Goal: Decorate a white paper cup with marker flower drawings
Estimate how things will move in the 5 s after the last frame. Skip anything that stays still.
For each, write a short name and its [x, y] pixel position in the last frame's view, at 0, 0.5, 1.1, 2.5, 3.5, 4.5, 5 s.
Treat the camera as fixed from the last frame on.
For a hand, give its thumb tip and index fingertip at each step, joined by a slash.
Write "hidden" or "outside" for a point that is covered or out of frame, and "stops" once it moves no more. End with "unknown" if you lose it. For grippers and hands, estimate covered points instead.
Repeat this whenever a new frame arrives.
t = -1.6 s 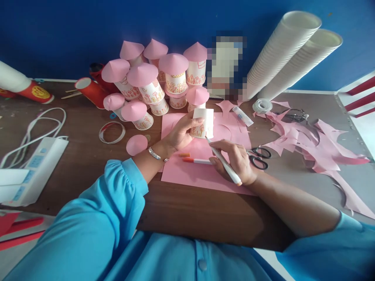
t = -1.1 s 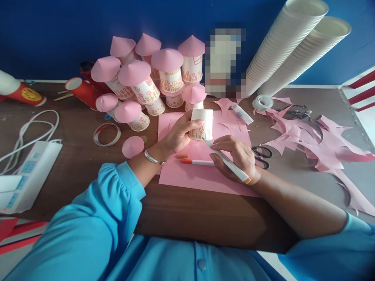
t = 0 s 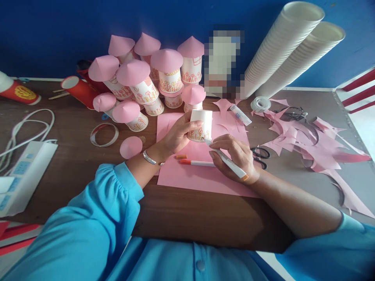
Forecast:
left hand: [205, 121]/[211, 117] [201, 120]/[209, 115] [201, 121]/[207, 116] [199, 121]/[208, 116] [198, 119]/[205, 117] [192, 114]/[205, 109] [203, 118]/[208, 109]
right hand: [211, 150]/[209, 150] [213, 152]/[210, 152] [213, 152]/[209, 151] [213, 151]/[210, 150] [213, 151]/[211, 153] [210, 157]/[207, 155] [207, 161]/[204, 156]

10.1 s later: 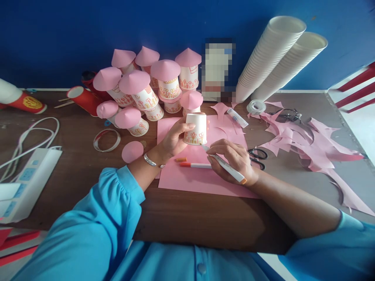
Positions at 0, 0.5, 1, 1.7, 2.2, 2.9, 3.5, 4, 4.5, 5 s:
left hand: [194, 125]/[204, 115] [193, 124]/[203, 115] [192, 120]/[204, 110] [203, 127]/[208, 117] [203, 127]/[208, 117] [202, 126]/[208, 117] stops
right hand: [210, 155]/[207, 155] [210, 155]/[208, 156] [206, 163]/[202, 161] [207, 157]/[204, 156] [207, 158]/[204, 158] [209, 156]/[205, 155] stops

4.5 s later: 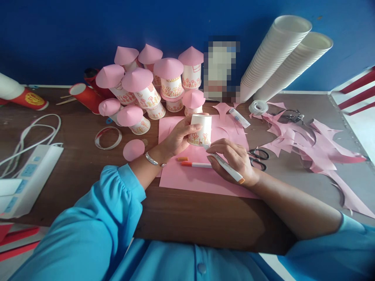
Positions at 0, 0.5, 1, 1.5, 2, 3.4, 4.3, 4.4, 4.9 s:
white paper cup with flower drawings: [200, 130] [200, 130] [200, 129] [200, 129] [201, 129] [203, 123] stops
white marker with orange end: [224, 165] [225, 164] [226, 164] [227, 167] [220, 170] [233, 135] [238, 139] [238, 140] [239, 149]
left hand: [203, 125]/[212, 120] [202, 124]/[211, 120] [200, 124]/[211, 119] [200, 124]/[210, 114] [197, 123]/[208, 119] [213, 144]/[215, 117] [218, 141]/[204, 115] [218, 140]/[205, 116] [218, 142]/[207, 117]
right hand: [209, 155]/[207, 154] [211, 154]/[208, 154] [212, 154]/[209, 154] [212, 157]/[207, 158] [207, 163]/[202, 161] [211, 140]/[218, 128] [227, 140]/[221, 124] [226, 143]/[220, 129] [223, 144]/[221, 140]

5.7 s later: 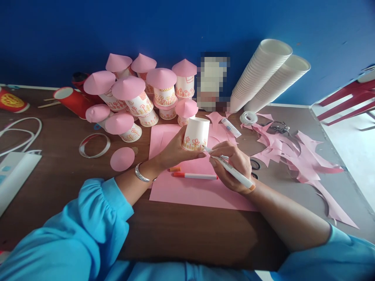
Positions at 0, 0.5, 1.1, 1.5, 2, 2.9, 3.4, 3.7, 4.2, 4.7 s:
left hand: [211, 156]/[201, 131] [211, 157]/[202, 131] [212, 159]/[201, 131] [211, 157]/[201, 131] [210, 158]/[201, 131] [211, 157]/[202, 131] [206, 151]/[199, 131] [203, 140]/[207, 130] [206, 154]/[203, 136] [207, 156]/[204, 132]
right hand: [212, 159]/[210, 157] [210, 159]/[208, 158] [212, 158]/[209, 158] [211, 159]/[209, 158] [210, 159]/[208, 158] [210, 157]/[207, 158] [214, 157]/[214, 150] [215, 159]/[215, 146] [210, 161]/[208, 156] [210, 159]/[206, 158]

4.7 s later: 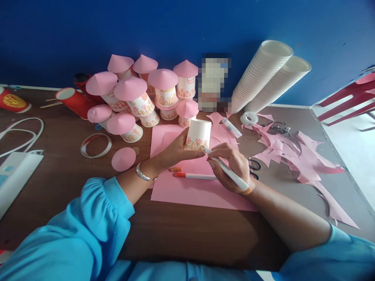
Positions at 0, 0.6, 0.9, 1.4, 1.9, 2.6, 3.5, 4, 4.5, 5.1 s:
left hand: [208, 156]/[205, 132] [209, 156]/[205, 134] [209, 158]/[204, 133] [207, 154]/[204, 132] [207, 148]/[206, 133] [208, 154]/[205, 136] [208, 154]/[204, 137] [208, 153]/[204, 138] [208, 153]/[206, 136] [209, 152]/[209, 139]

